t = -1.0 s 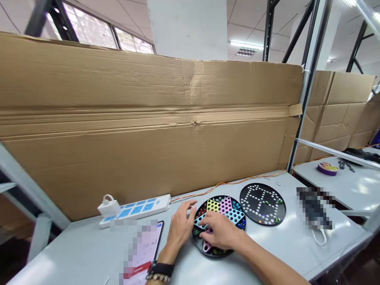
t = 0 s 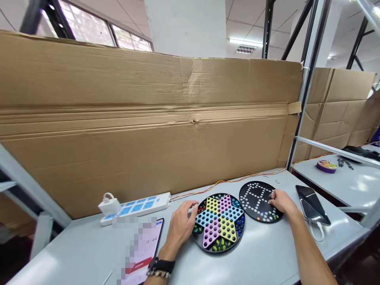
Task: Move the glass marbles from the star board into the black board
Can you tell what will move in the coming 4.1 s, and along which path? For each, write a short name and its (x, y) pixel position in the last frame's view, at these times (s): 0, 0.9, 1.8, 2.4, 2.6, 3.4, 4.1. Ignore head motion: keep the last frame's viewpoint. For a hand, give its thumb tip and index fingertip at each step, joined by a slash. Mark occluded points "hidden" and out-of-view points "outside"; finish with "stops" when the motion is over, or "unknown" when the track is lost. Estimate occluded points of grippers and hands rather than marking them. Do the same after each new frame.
right hand: (271, 201)/(273, 199) (198, 238)/(195, 232) (270, 214)/(266, 213) (278, 193)/(273, 191) (276, 193)/(272, 193) (254, 200)/(251, 202) (198, 236)/(198, 236)

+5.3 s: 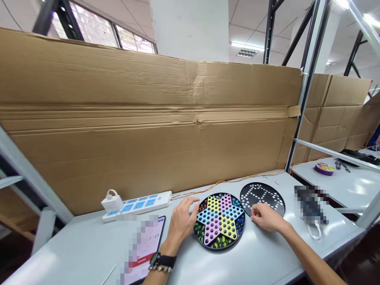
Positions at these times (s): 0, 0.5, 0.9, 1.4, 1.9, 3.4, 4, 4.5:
black round perforated board: (262, 201) (262, 201) (262, 201) (262, 201) (263, 202) (219, 223) stops
orange glass marble: (253, 215) hidden hidden hidden (201, 239) stops
left hand: (198, 202)/(200, 203) (197, 203)/(200, 202) (196, 203)/(199, 202) (196, 202)/(199, 202) (199, 204)/(202, 203) (204, 213)/(206, 203) (199, 210)/(198, 211) (198, 207)/(197, 211)
right hand: (254, 219)/(254, 221) (257, 212)/(254, 214) (202, 236)/(199, 240) (202, 240)/(202, 233) (266, 221)/(265, 226) (222, 207)/(219, 196) (232, 199)/(233, 200) (232, 199)/(235, 201)

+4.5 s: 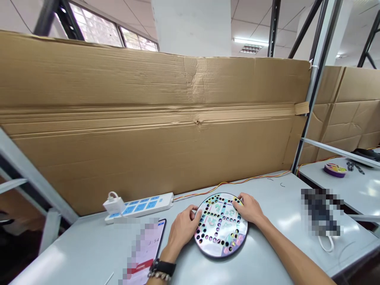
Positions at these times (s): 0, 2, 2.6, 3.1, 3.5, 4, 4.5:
black round perforated board: (221, 225) (272, 202) stops
left hand: (200, 210)/(199, 214) (205, 214)/(207, 213) stops
right hand: (235, 201)/(238, 203) (250, 232)/(249, 233) (248, 232)/(243, 229) (249, 225)/(244, 225) (251, 225)/(244, 225) (252, 206)/(250, 206) (249, 203)/(248, 203)

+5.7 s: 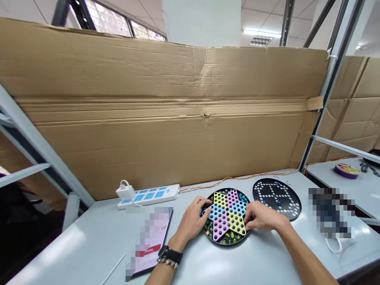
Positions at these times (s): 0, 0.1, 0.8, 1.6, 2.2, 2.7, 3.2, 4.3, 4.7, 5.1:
right hand: (248, 229)/(245, 230) (249, 229)/(245, 230) (251, 214)/(250, 215) (250, 201)/(241, 200) (244, 200)/(240, 199) (248, 202)/(239, 202) (249, 203)/(241, 205) (247, 203)/(241, 203) (252, 188)/(250, 188) (253, 191)/(252, 191)

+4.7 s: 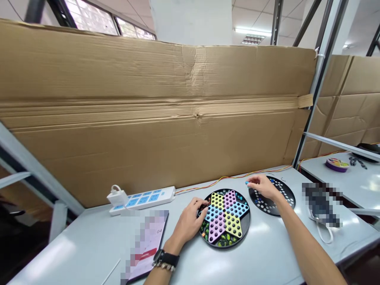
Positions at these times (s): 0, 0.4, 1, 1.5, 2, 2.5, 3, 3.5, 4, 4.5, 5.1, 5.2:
right hand: (248, 187)/(246, 186) (249, 189)/(248, 189) (244, 201)/(242, 204) (244, 202)/(244, 205) (244, 202)/(245, 205) (246, 204)/(246, 205) (246, 204)/(247, 206) (255, 188)/(255, 187) (248, 205)/(240, 201) (246, 204)/(242, 201) (247, 205)/(244, 207) (247, 205)/(244, 208)

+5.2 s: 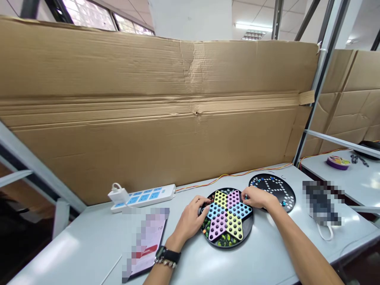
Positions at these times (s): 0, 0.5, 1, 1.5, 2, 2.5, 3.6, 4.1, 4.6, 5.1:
colorful star checkers board: (226, 218) (226, 218) (226, 218) (226, 218) (228, 219) (228, 221) (220, 205) stops
left hand: (209, 205)/(212, 203) (209, 205)/(212, 204) (210, 205)/(212, 204) (209, 205)/(212, 204) (209, 206)/(212, 204) (218, 222)/(216, 204) (208, 207)/(204, 195) stops
right hand: (246, 202)/(244, 206) (247, 203)/(246, 205) (247, 189)/(248, 192) (251, 183)/(249, 180) (236, 195)/(232, 195) (232, 199)/(228, 194) (209, 230)/(214, 228) (227, 219)/(222, 223) (231, 219)/(223, 225) (227, 222)/(225, 226)

